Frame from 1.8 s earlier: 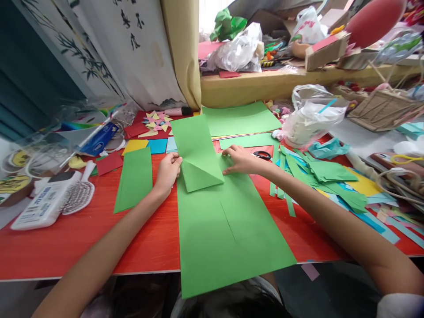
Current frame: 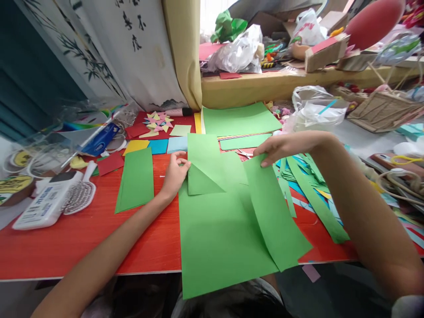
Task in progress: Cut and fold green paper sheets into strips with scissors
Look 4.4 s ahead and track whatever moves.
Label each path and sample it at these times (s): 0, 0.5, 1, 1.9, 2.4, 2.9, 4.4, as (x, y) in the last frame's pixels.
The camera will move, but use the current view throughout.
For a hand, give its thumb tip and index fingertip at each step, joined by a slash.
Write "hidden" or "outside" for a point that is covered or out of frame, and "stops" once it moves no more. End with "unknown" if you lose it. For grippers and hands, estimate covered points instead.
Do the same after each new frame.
green paper strip with folded corner: hidden (241, 197) (231, 182) stops
plain green paper strip: (273, 212) (220, 187) (209, 169) (207, 179) (186, 179) (165, 172) (199, 190)
right hand: (257, 164)/(253, 161) (224, 160)/(228, 160) (229, 137)/(226, 141) (217, 160)/(217, 161) (213, 160)/(210, 160) (213, 159)/(209, 160) (213, 168)/(214, 159)

